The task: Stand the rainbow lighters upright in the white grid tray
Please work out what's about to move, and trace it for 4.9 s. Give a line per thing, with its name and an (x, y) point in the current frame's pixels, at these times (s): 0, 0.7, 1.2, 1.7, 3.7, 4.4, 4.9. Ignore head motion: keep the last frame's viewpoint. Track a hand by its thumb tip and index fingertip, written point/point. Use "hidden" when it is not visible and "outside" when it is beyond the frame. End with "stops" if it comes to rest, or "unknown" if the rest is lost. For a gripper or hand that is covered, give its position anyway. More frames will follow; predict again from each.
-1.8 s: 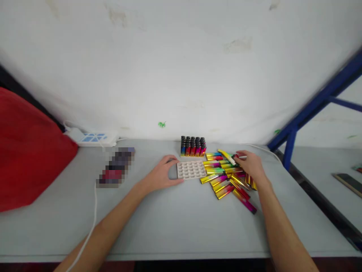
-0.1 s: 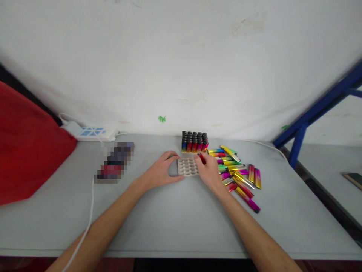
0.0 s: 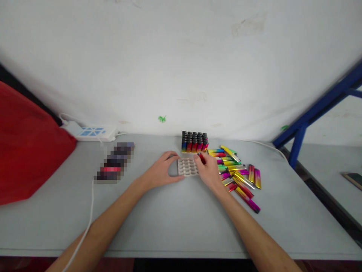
red and gold lighter: (203, 159) (189, 161) (180, 158) (177, 156) stops
yellow-gold lighter: hidden hidden hidden hidden (200, 155) (201, 158) (189, 162)
right hand: (193, 154)/(198, 164) (187, 155)/(191, 162) (182, 157)/(184, 160) (193, 157)/(191, 157) (194, 149)/(198, 161) (191, 153)/(198, 163) (183, 155)/(192, 166)

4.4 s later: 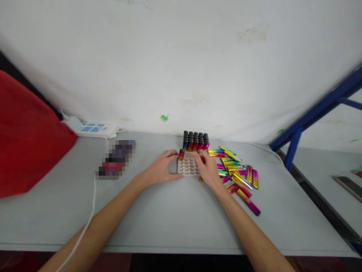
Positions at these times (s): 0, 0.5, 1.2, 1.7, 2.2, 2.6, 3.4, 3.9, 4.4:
yellow-gold lighter: (202, 158) (190, 161) (183, 157) stops
red and gold lighter: (217, 155) (217, 155) (217, 155) (217, 155) (216, 153) (216, 152) (210, 154) (204, 159) (204, 160)
right hand: (192, 152)/(199, 162) (184, 154)/(192, 165) (180, 158)/(186, 160) (185, 160)/(186, 161) (218, 154)/(215, 153) (216, 154)/(213, 152) (211, 143)/(206, 145) (205, 143)/(203, 163) (201, 149)/(203, 165)

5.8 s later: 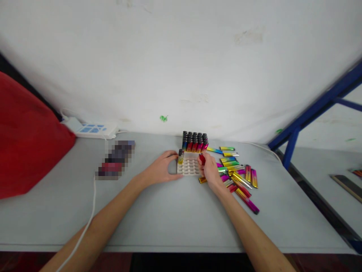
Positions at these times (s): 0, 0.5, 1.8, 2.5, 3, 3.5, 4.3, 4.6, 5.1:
red and gold lighter: (200, 159) (199, 159) (181, 160) stops
blue and gold lighter: (215, 150) (215, 150) (215, 150) (215, 151) (218, 150) (209, 153) (203, 160) stops

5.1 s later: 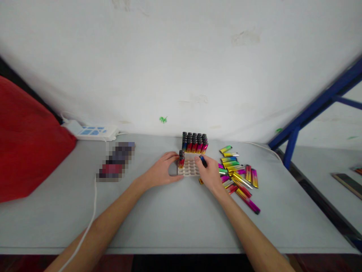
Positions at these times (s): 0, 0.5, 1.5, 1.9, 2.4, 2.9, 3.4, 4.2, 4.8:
blue and gold lighter: (203, 162) (203, 162) (188, 164) (184, 166) stops
magenta and gold lighter: (215, 165) (215, 165) (215, 165) (215, 165) (215, 165) (213, 164) (213, 164) (207, 155) (209, 153)
right hand: (195, 156)/(198, 166) (195, 156)/(197, 165) (186, 160)/(191, 169) (182, 165)/(185, 171) (182, 167)/(185, 170) (209, 161)/(207, 160) (210, 162)/(208, 162) (203, 152)/(206, 150) (202, 149)/(202, 155)

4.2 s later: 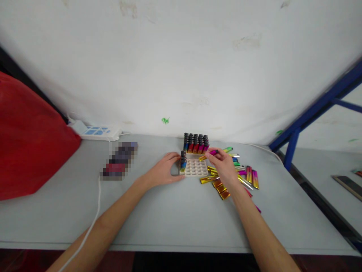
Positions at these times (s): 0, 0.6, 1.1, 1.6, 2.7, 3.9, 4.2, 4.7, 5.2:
magenta and gold lighter: (209, 155) (210, 153) (207, 162) (206, 162) (207, 162) (200, 163) (192, 165) (185, 166) (182, 168)
right hand: (204, 153)/(207, 151) (204, 149)/(204, 156) (197, 156)/(205, 169) (198, 158)/(204, 168) (199, 159)/(205, 168) (193, 158)/(198, 167) (189, 162)/(194, 170) (182, 170)/(187, 170) (210, 167)/(210, 164)

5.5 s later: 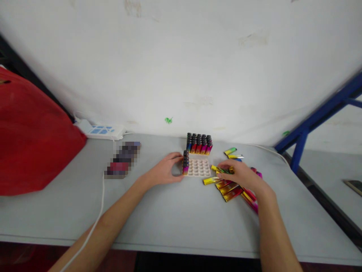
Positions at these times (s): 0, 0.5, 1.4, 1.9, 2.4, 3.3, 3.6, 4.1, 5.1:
green and gold lighter: (221, 170) (224, 154) (209, 159) (208, 162) (208, 164) (207, 162) (203, 160) (192, 157) (192, 157)
right hand: (216, 172)/(216, 169) (218, 151)/(215, 150) (205, 151)/(203, 162) (206, 148)/(206, 168) (206, 153)/(208, 168) (205, 150)/(204, 166) (200, 152)/(198, 157) (189, 158)/(188, 156) (213, 179)/(211, 178)

